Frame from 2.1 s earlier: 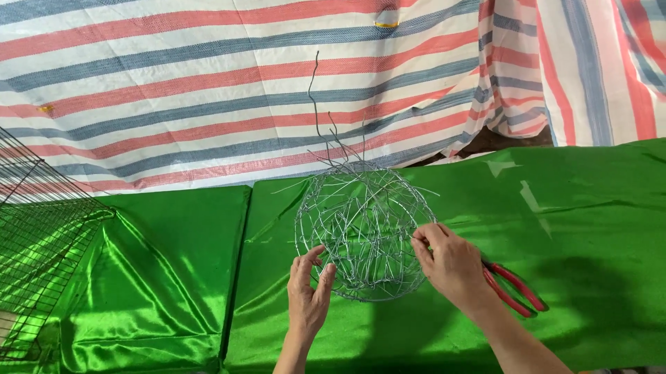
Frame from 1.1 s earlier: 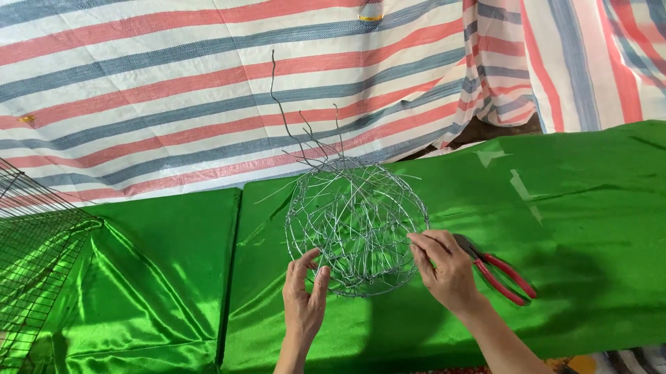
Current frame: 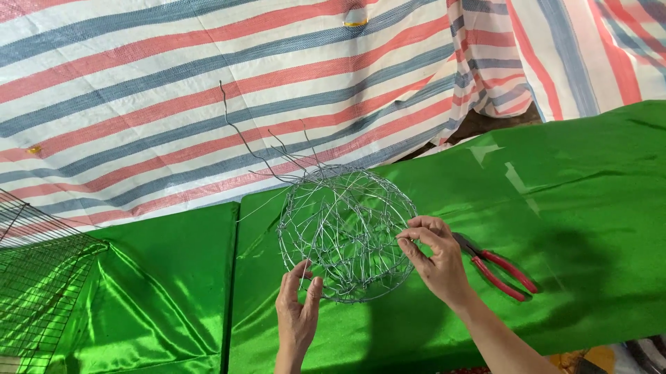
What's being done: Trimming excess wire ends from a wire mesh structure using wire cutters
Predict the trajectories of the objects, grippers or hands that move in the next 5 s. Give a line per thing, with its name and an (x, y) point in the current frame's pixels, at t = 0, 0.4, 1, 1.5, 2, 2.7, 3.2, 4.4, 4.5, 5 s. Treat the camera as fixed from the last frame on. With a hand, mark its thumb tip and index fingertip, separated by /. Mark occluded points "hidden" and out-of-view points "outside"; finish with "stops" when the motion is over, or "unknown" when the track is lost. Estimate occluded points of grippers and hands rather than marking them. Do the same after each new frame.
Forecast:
round wire mesh structure: (349, 234) (348, 232) (345, 233) (329, 236) (328, 239) (328, 235) (325, 238) stops
red-handled wire cutters: (492, 266) (492, 266) (492, 266) (492, 266) (492, 266) (487, 256) (503, 256) (399, 276) (397, 274) (399, 281)
left hand: (317, 281)/(308, 262) (315, 272)/(301, 251) (308, 273)/(294, 260) (366, 278)/(360, 265) (352, 276)/(349, 278) (349, 274)/(346, 267) (345, 279)/(343, 272) (348, 281)/(346, 275) (347, 281)/(346, 275) (348, 282)/(340, 280)
right hand: (403, 245)/(401, 237) (404, 243)/(400, 234) (388, 248)/(390, 243) (360, 257)/(366, 254) (392, 266)/(392, 254) (499, 283)/(513, 278) (510, 273)/(506, 278) (429, 308)/(398, 277) (425, 307)/(397, 275) (418, 303)/(420, 315)

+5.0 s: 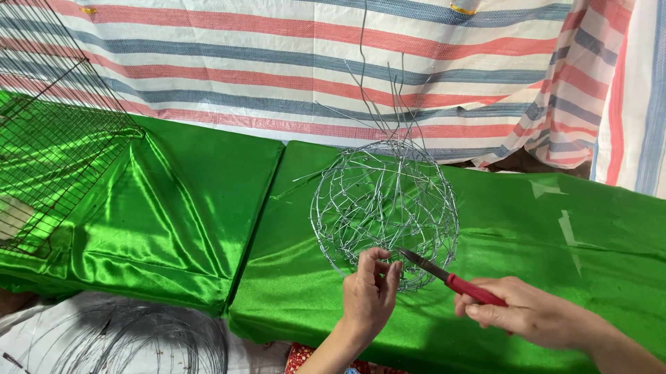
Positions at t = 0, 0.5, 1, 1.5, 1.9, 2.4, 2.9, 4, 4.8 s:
red-handled wire cutters: (456, 283) (460, 285) (454, 281) (454, 280) (455, 280) (462, 249) (451, 250) (439, 276) (450, 287)
left hand: (397, 263)/(389, 258) (396, 262)/(389, 257) (395, 259)/(387, 255) (395, 257)/(386, 256) (397, 258)/(387, 257) (354, 256)/(355, 254) (379, 263)/(366, 233) (381, 252)/(384, 262) (376, 254)/(377, 263)
right hand: (471, 310)/(461, 322) (475, 284)/(463, 322) (458, 320)/(454, 290) (461, 322)/(468, 287) (464, 325)/(483, 310) (475, 283)/(497, 303) (458, 279)/(487, 296) (441, 307)/(461, 312) (465, 306)/(438, 311)

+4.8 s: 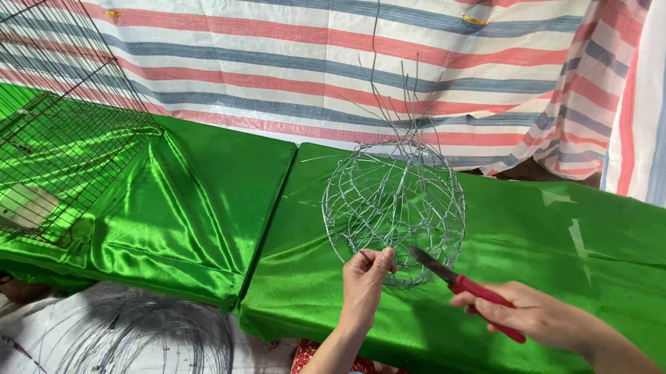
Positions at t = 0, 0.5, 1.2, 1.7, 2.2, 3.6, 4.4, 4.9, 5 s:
round wire mesh structure: (393, 213) (406, 217) stops
red-handled wire cutters: (462, 286) (474, 292) (490, 293) (479, 297) (473, 294) (476, 309) (469, 309) (465, 315) (462, 313)
left hand: (389, 252)/(390, 261) (400, 255)/(392, 272) (400, 262)/(389, 277) (397, 264)/(387, 281) (395, 264)/(383, 280) (402, 266)/(400, 280) (400, 265)/(402, 273) (400, 263)/(399, 274) (397, 260)/(397, 272)
right hand: (477, 304)/(449, 309) (493, 314)/(460, 311) (485, 285)/(471, 315) (484, 285)/(464, 322) (470, 289)/(463, 325) (473, 302)/(479, 344) (481, 295)/(484, 336) (478, 301)/(480, 338) (477, 300)/(480, 338)

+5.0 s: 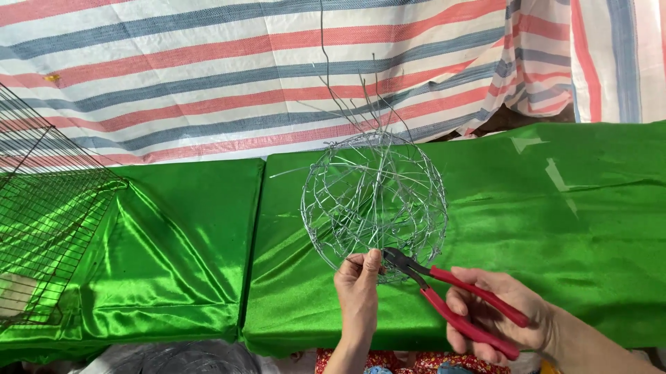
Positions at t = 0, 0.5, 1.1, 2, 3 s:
round wire mesh structure: (374, 207) (372, 206) (375, 199) (385, 192) (409, 204)
left hand: (373, 254)/(377, 265) (367, 253)/(377, 259) (355, 254)/(347, 243) (369, 223)/(382, 203) (386, 214)/(395, 212)
right hand: (457, 273)/(464, 313) (453, 319)/(427, 327) (453, 306)/(426, 302) (451, 313)/(448, 323) (471, 317)/(468, 321)

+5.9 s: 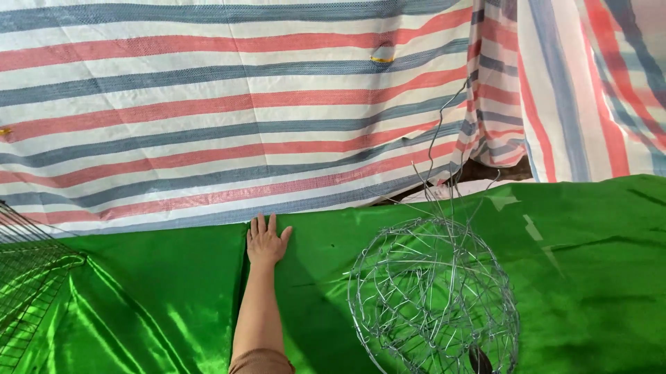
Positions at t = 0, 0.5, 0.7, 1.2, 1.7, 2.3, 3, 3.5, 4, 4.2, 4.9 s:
round wire mesh structure: hidden hidden hidden (433, 311) (440, 310) (452, 315) (449, 316) (451, 319) (449, 317) (449, 317) (456, 317)
left hand: (291, 227)/(273, 216) (274, 228)/(267, 213) (284, 243)/(272, 231) outside outside/(427, 367) outside/(430, 373) outside outside outside outside outside/(440, 373)

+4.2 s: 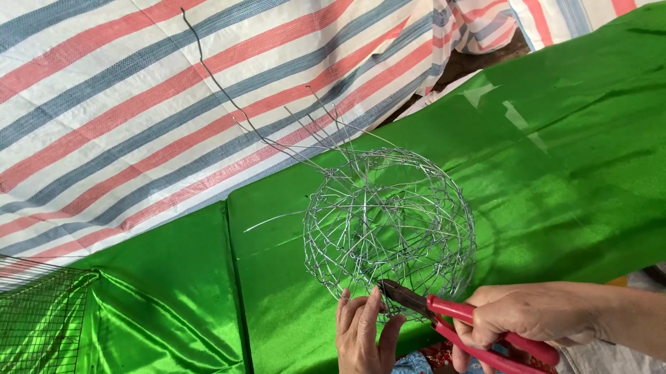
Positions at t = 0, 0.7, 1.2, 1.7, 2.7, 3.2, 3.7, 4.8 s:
left hand: (400, 317)/(373, 291) (413, 312)/(380, 286) (408, 307)/(375, 278) (374, 298)/(367, 279) (378, 303)/(377, 299) (379, 303)/(378, 301) (375, 303)/(375, 298) (380, 300)/(381, 297)
right hand: (473, 342)/(461, 368) (473, 353)/(506, 358) (471, 346)/(480, 366) (474, 351)/(474, 373) (477, 346)/(478, 370) (488, 336)/(482, 347) (479, 322)/(491, 328) (464, 342)/(483, 357)

